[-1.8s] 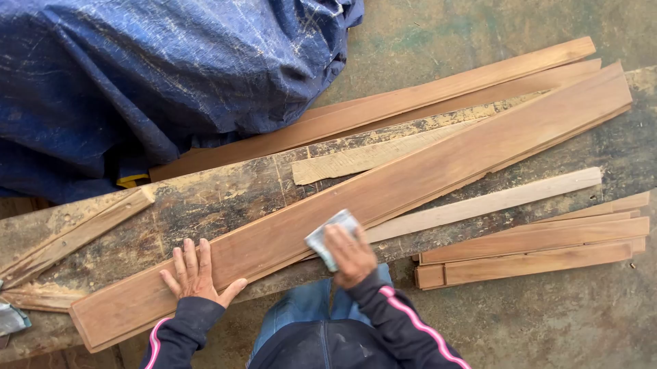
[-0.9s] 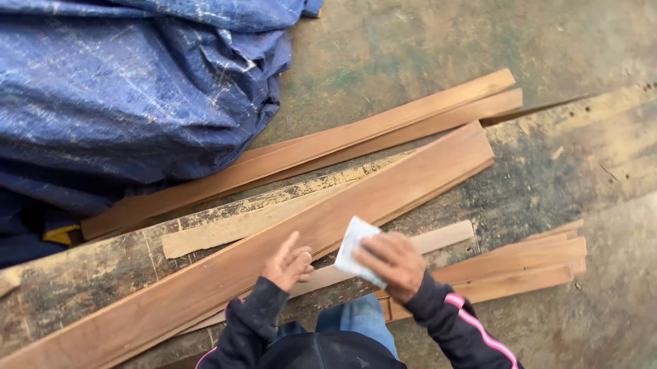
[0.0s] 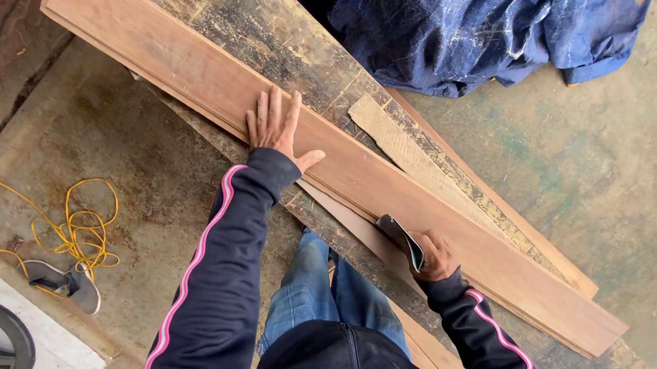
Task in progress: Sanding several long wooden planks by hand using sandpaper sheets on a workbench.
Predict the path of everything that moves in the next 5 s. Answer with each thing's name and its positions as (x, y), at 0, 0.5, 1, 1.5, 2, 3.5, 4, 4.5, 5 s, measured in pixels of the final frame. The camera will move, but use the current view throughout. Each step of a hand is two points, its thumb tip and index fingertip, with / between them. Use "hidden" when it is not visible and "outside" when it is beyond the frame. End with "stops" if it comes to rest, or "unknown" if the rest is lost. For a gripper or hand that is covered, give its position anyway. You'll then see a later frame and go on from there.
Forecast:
long wide reddish wooden plank: (344, 169) (343, 171) (337, 167) (325, 161) (333, 179) (384, 205) (380, 196) (363, 181) (356, 171)
folded pale blue sandpaper sheet: (402, 241) (367, 223) (335, 201) (340, 202) (478, 296) outside (515, 321) (486, 290) (420, 245)
left hand: (320, 147)/(295, 91) (309, 145)/(299, 89) (301, 136)/(294, 88) (304, 143)/(291, 84) (441, 240)/(459, 200) (426, 233)/(441, 192) (432, 233)/(448, 192) (338, 151)/(320, 97) (313, 150)/(293, 105)
right hand: (410, 248)/(409, 236) (375, 228)/(375, 214) (345, 206)/(343, 193) (358, 214)/(358, 200) (489, 294)/(492, 290) outside (519, 322)/(524, 311) (493, 296)/(495, 285) (426, 250)/(428, 243)

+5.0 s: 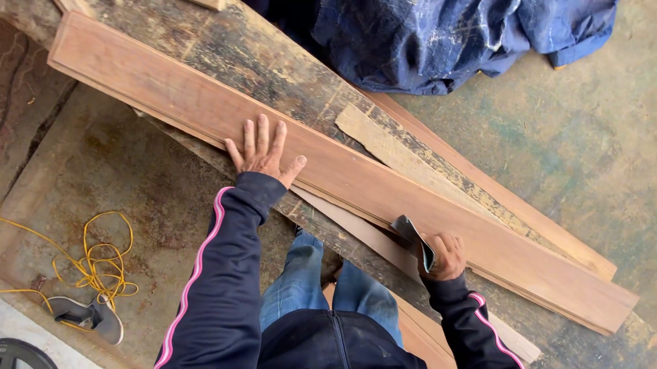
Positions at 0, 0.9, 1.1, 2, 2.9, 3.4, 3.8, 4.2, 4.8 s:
long wide reddish wooden plank: (344, 176) (267, 159) (267, 159) (224, 110) (256, 130) (248, 153) (247, 140) (247, 140) (269, 136)
folded pale blue sandpaper sheet: (414, 240) (213, 149) (255, 168) (62, 75) (213, 164) (76, 78) (122, 101) (76, 113) (209, 127)
left hand: (302, 162)/(279, 122) (135, 165)/(124, 151) (100, 133)/(73, 112) (95, 56)/(91, 61) (100, 63)/(96, 63) (85, 79)/(92, 80) (77, 88)/(104, 90) (113, 114)/(121, 124) (99, 105)/(107, 116)
right hand: (420, 244)/(421, 237) (222, 167)/(222, 147) (259, 174)/(259, 162) (78, 81)/(71, 71) (205, 168)/(207, 176) (89, 94)/(93, 90) (105, 101)/(128, 104) (22, 114)/(9, 78) (211, 135)/(212, 113)

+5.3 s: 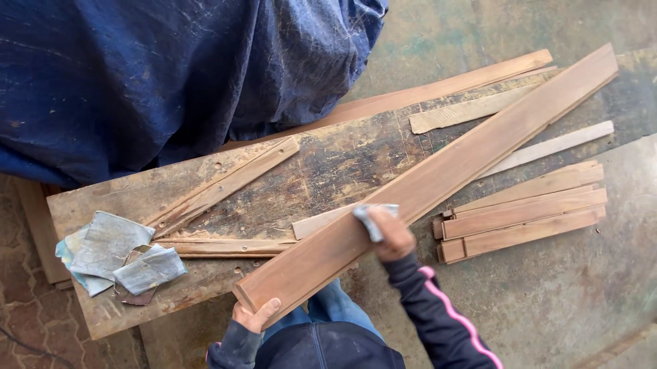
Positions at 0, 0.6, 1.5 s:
long wide reddish wooden plank: (452, 169) (448, 255) (465, 256)
folded pale blue sandpaper sheet: (374, 219) (349, 315) (450, 225)
left hand: (276, 302)/(268, 284) (261, 360)/(260, 335) (229, 363)/(205, 334)
right hand: (384, 226)/(373, 209) (338, 324)/(330, 309) (436, 232)/(443, 220)

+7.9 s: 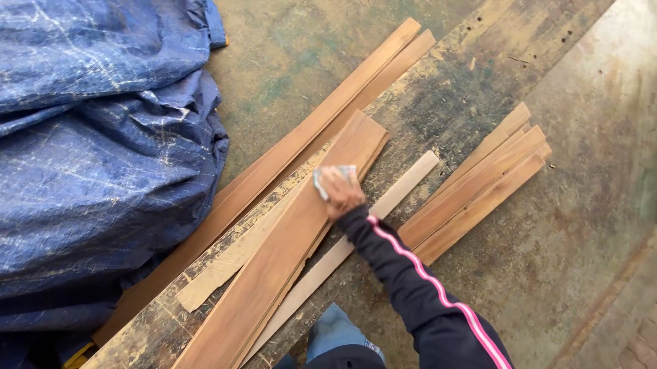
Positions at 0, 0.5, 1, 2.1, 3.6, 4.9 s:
long wide reddish wooden plank: hidden hidden (222, 347) (227, 349) (220, 359) (205, 361)
folded pale blue sandpaper sheet: (334, 180) (314, 204) (318, 211) (364, 142) (332, 175) outside
right hand: (330, 187)/(321, 175) (313, 215)/(301, 196) (317, 218)/(304, 204) (354, 149)/(348, 139) (326, 185)/(318, 174) outside

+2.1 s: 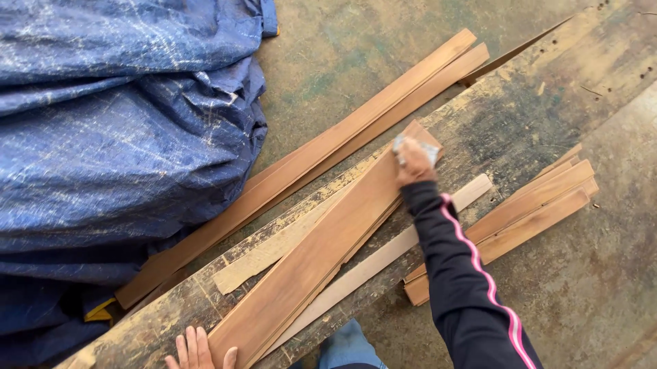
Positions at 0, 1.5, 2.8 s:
long wide reddish wooden plank: (246, 333) (242, 343) (228, 342)
folded pale blue sandpaper sheet: (414, 152) (379, 181) outside
left hand: (232, 349)/(198, 331) outside/(194, 361) outside
right hand: (402, 158)/(398, 147) (370, 190)/(365, 178) outside

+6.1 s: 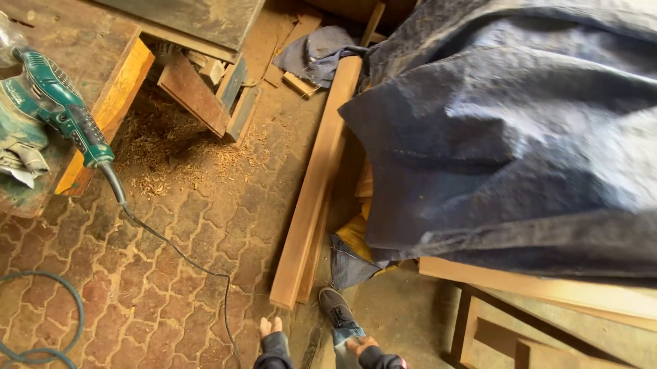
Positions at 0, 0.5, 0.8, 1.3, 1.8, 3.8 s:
right hand: (347, 341)/(357, 342) outside outside outside outside unknown

